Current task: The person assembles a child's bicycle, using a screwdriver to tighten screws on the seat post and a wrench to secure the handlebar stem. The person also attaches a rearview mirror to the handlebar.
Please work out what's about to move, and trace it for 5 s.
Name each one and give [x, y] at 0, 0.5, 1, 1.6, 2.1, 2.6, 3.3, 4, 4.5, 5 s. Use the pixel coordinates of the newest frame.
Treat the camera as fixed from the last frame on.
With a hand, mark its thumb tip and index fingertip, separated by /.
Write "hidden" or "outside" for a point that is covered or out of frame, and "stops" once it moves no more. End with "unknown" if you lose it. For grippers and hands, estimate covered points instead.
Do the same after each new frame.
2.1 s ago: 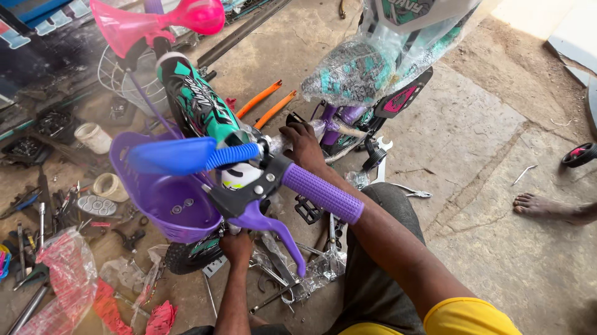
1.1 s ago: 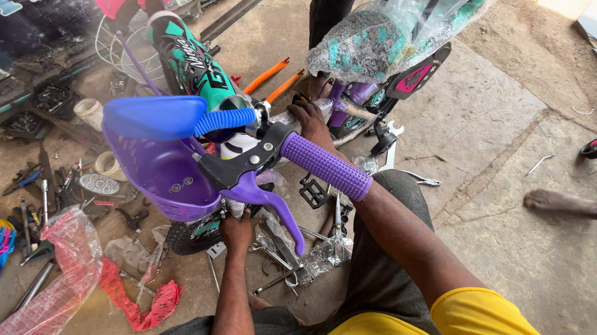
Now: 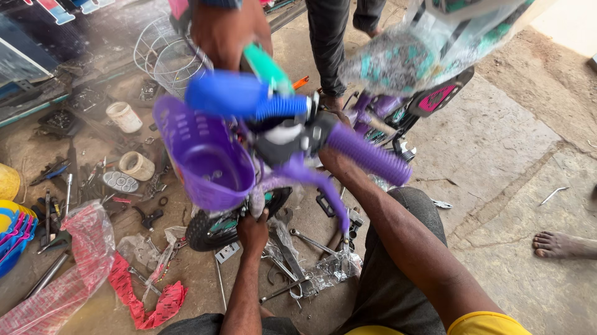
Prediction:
purple child's bicycle: [308, 126] [349, 81] [384, 90] [397, 152] stops
black-handled scissors: [342, 226] [342, 226] [342, 226] [342, 226] [335, 218] [328, 223] [345, 229] stops
silver ring spanner: [312, 242] [312, 242] [312, 242] [312, 242] [318, 235] [310, 228] [299, 219] stops
small black clamp: hidden hidden [343, 215] [343, 215] [343, 215] [333, 216] [320, 218] [287, 187] [275, 175] hidden
left hand: [267, 210]/[262, 215] [284, 200]/[277, 193] [298, 247]/[295, 238] [308, 200]/[303, 197] [311, 202]/[306, 201] [303, 164]/[298, 163] [283, 177]/[275, 167] [277, 175]/[267, 166] [271, 191]/[272, 182] [271, 193]/[269, 176]
right hand: [311, 137]/[315, 123] [317, 164]/[315, 156] [326, 170]/[326, 164] [358, 205]/[363, 206] [329, 224]/[339, 228] [324, 222]/[331, 224] [312, 217]/[329, 215] [287, 187]/[287, 178] [285, 176]/[284, 162] [286, 216]/[290, 213]

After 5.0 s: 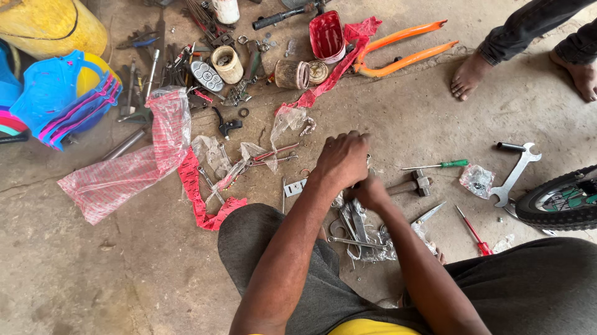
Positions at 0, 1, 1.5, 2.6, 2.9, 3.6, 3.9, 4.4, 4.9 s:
purple child's bicycle: [562, 200] [562, 200] outside [533, 145] [485, 126] [399, 110] [404, 97] stops
left hand: [356, 163]/[360, 142] [429, 163]/[430, 141] [410, 170]/[411, 145] [338, 153]/[328, 137] [314, 150]/[300, 134] [132, 201]/[124, 192] [204, 217]/[205, 214] [256, 197]/[251, 194] [252, 168]/[248, 143]
right hand: [349, 185]/[354, 183] [450, 170]/[452, 164] outside [502, 133]/[499, 135] [430, 119]/[428, 120] [301, 159]/[299, 157] [307, 166]/[305, 158] [322, 166]/[319, 162] [425, 140]/[429, 133]

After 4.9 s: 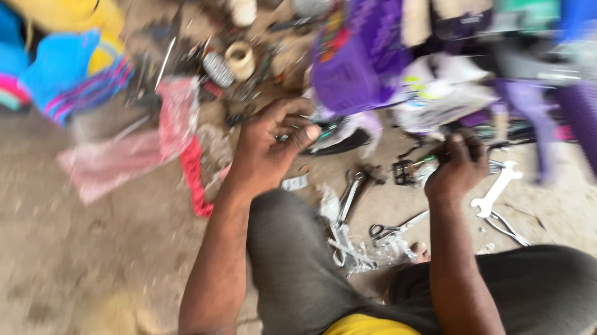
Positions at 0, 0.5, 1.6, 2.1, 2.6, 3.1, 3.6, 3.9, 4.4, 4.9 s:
purple child's bicycle: [448, 93] [442, 94] [391, 111] [401, 114] [307, 70] stops
red-printed clear plastic bag: [135, 149] [135, 149] [135, 149] [135, 149] [135, 149] [135, 149] [135, 149] [135, 149] [135, 149] [125, 132]
left hand: [314, 133]/[310, 113] [558, 36]/outside [469, 51]/[468, 49] [433, 76]/[418, 87] [481, 100]/[443, 104] [257, 181]/[246, 165] [187, 146]/[186, 141] [221, 148]/[213, 142] [236, 161]/[227, 152] [237, 154]/[232, 149]
right hand: [453, 138]/[457, 132] [564, 55]/[546, 44] unknown

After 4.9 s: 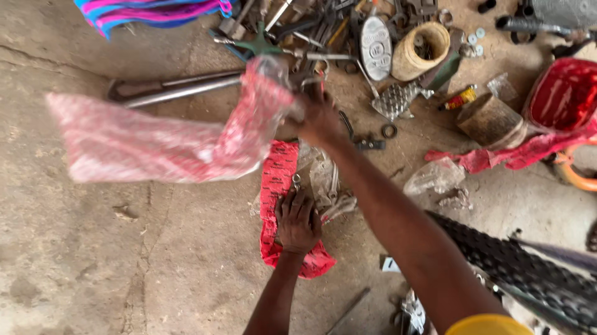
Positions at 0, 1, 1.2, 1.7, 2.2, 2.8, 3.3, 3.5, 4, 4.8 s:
small open-ended wrench: hidden hidden hidden hidden hidden hidden [357, 96] [361, 102] [386, 223] outside
red-printed clear plastic bag: [182, 144] [184, 157] [179, 162] [173, 163] stops
oval silver pedal: [376, 48] [376, 48] [376, 48] [393, 29] [395, 16] [373, 47] stops
Y-shaped socket wrench: hidden [353, 93] [345, 105] [330, 120] stops
left hand: [315, 211]/[311, 198] [319, 208]/[315, 198] [319, 208]/[315, 197] [322, 206]/[318, 196] [322, 205]/[318, 194] [318, 209]/[314, 202] [314, 208]/[311, 201] [312, 207]/[309, 200] [299, 198]/[297, 190] unknown
right hand: [292, 118]/[299, 88] [304, 105]/[306, 95] [303, 121]/[295, 113] [354, 53]/[359, 24] [360, 34]/[367, 5] [370, 85]/[373, 85] [369, 109]/[366, 100] [364, 119]/[367, 109] [387, 247]/[385, 239] outside

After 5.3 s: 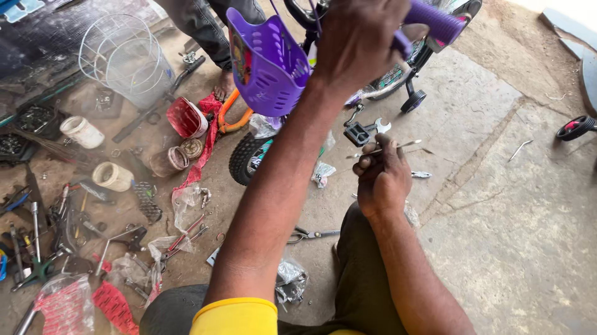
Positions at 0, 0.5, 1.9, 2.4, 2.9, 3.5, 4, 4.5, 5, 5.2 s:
purple child's bicycle: [345, 65] [268, 115] [198, 170] [178, 180] [177, 182] [176, 183] [190, 186] [164, 184] [171, 187] [166, 187]
blue rearview mirror: hidden [181, 120] outside outside outside outside outside outside stops
small open-ended wrench: [387, 149] [349, 132] outside [86, 274] [56, 284] [73, 273] outside [54, 287] [63, 280] [53, 289]
left hand: [422, 27]/[400, 8] [256, 201]/[218, 196] [36, 332]/outside outside outside outside outside outside stops
right hand: [392, 142]/[379, 136] [349, 126]/[336, 119] outside [93, 278]/[75, 254] [44, 312]/[16, 230] [71, 262]/[66, 255] outside/[72, 327] [46, 273]/[26, 262] [48, 270]/[23, 232] [21, 275]/outside

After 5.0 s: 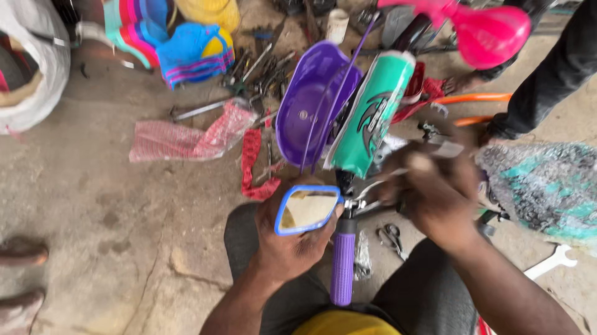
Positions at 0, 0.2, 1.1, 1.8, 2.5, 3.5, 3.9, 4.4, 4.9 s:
purple child's bicycle: [382, 144] [379, 138] [382, 152] [379, 136] [400, 164] [329, 184] [324, 182] [321, 189] [325, 186]
blue rearview mirror: [308, 209] [308, 211] [311, 208] [307, 216] [337, 217] [268, 288] [267, 270] [273, 270] [273, 262]
small open-ended wrench: [401, 172] [388, 170] [353, 231] [382, 166] [386, 242] [329, 229] [318, 219] [337, 225] [345, 235]
left hand: [339, 208]/[327, 194] [340, 209]/[326, 191] [341, 211]/[327, 194] [343, 212]/[331, 198] [370, 216]/[359, 196] [304, 278]/[284, 259] [301, 267]/[280, 251] [306, 265]/[292, 256] [310, 261]/[287, 246]
right hand: [418, 162]/[416, 120] [402, 148]/[390, 117] [361, 261]/[356, 254] [400, 135]/[375, 108] [395, 273]/[405, 238] [329, 212]/[318, 184] [313, 203]/[301, 180] [335, 232]/[323, 192] [336, 263]/[330, 229]

